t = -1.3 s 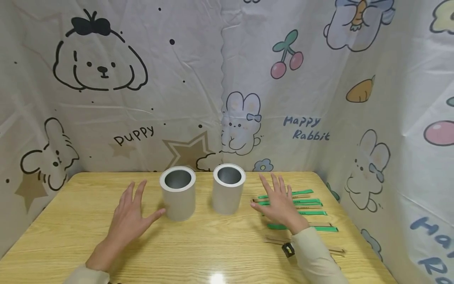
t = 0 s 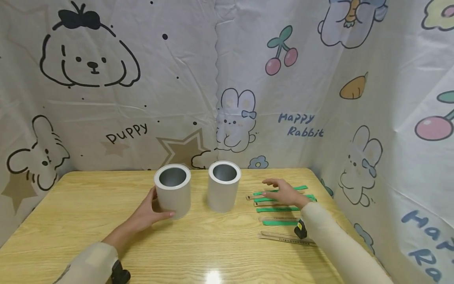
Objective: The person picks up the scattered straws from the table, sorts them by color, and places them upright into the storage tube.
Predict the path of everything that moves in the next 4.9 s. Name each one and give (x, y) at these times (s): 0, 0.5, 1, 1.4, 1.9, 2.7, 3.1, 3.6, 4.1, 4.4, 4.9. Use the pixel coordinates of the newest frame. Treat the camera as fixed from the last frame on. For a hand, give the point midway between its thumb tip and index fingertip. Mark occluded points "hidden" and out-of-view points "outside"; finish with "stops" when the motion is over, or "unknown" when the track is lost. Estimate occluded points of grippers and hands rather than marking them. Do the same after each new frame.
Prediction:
green wrapped straw: (277, 192) (277, 192) (276, 190) (277, 192) (277, 187) (262, 162) (241, 134) (192, 142) (177, 168) stops
right hand: (261, 185) (271, 186) (277, 189) (279, 191) (278, 187) (260, 163) (238, 141) (192, 147) (182, 161) (204, 157) (247, 172)

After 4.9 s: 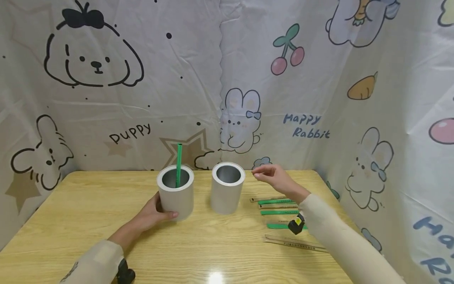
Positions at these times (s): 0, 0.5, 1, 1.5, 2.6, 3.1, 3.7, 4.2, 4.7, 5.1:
green wrapped straw: (280, 201) (280, 201) (280, 201) (289, 203) (243, 144) (197, 138) (172, 165) stops
right hand: (252, 173) (284, 191) (289, 199) (289, 200) (243, 148) (198, 143) (186, 155) (204, 160) (238, 170) (264, 186)

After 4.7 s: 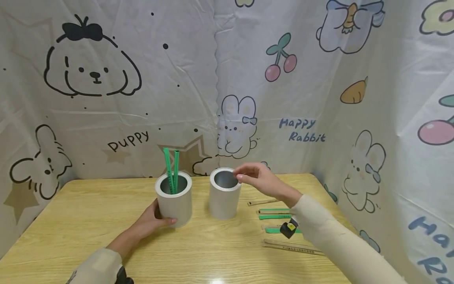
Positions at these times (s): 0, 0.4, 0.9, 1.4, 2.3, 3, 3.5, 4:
green wrapped straw: (278, 209) (278, 209) (278, 209) (286, 208) (287, 203) (271, 182) (237, 147) (197, 138)
right hand: (235, 174) (262, 190) (281, 199) (289, 206) (288, 202) (272, 181) (238, 153) (199, 146)

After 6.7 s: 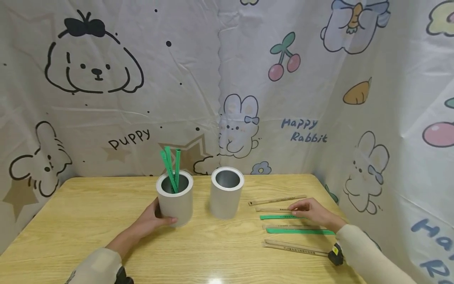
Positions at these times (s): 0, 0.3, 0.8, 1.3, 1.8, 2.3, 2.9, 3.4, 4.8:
green wrapped straw: (288, 217) (291, 217) (294, 218) (275, 195) (234, 160) (195, 146) (172, 169) stops
right hand: (287, 209) (293, 214) (293, 215) (274, 193) (234, 164) (196, 151) (188, 164) (212, 174) (295, 221)

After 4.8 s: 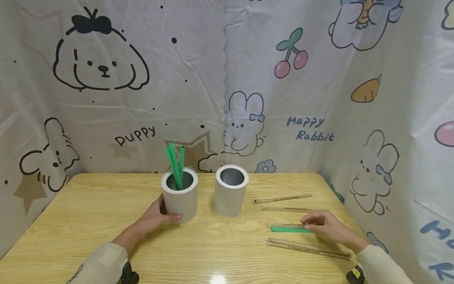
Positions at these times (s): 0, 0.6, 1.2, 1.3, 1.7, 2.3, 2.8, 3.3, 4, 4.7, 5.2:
green wrapped straw: (302, 230) (305, 231) (302, 226) (298, 219) (269, 197) (213, 153) (194, 143) (181, 154) (168, 169) stops
right hand: (299, 221) (305, 228) (301, 224) (296, 217) (266, 197) (211, 159) (193, 148) (184, 166) (186, 176) (191, 185) (201, 195)

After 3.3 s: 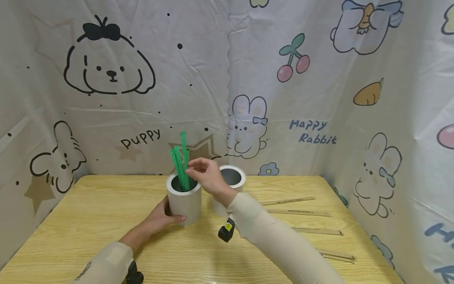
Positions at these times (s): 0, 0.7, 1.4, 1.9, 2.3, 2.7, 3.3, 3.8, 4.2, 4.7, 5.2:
green wrapped straw: (185, 156) (173, 171) stops
left hand: (182, 201) (182, 201) (182, 202) (182, 202) (181, 202) (178, 201) (174, 203) (171, 205) (171, 209) (177, 213) (200, 213)
right hand: (188, 168) (190, 178) (196, 186) (205, 197) (217, 201) (232, 202) (256, 204) (267, 207) (274, 206) (279, 205) (284, 201)

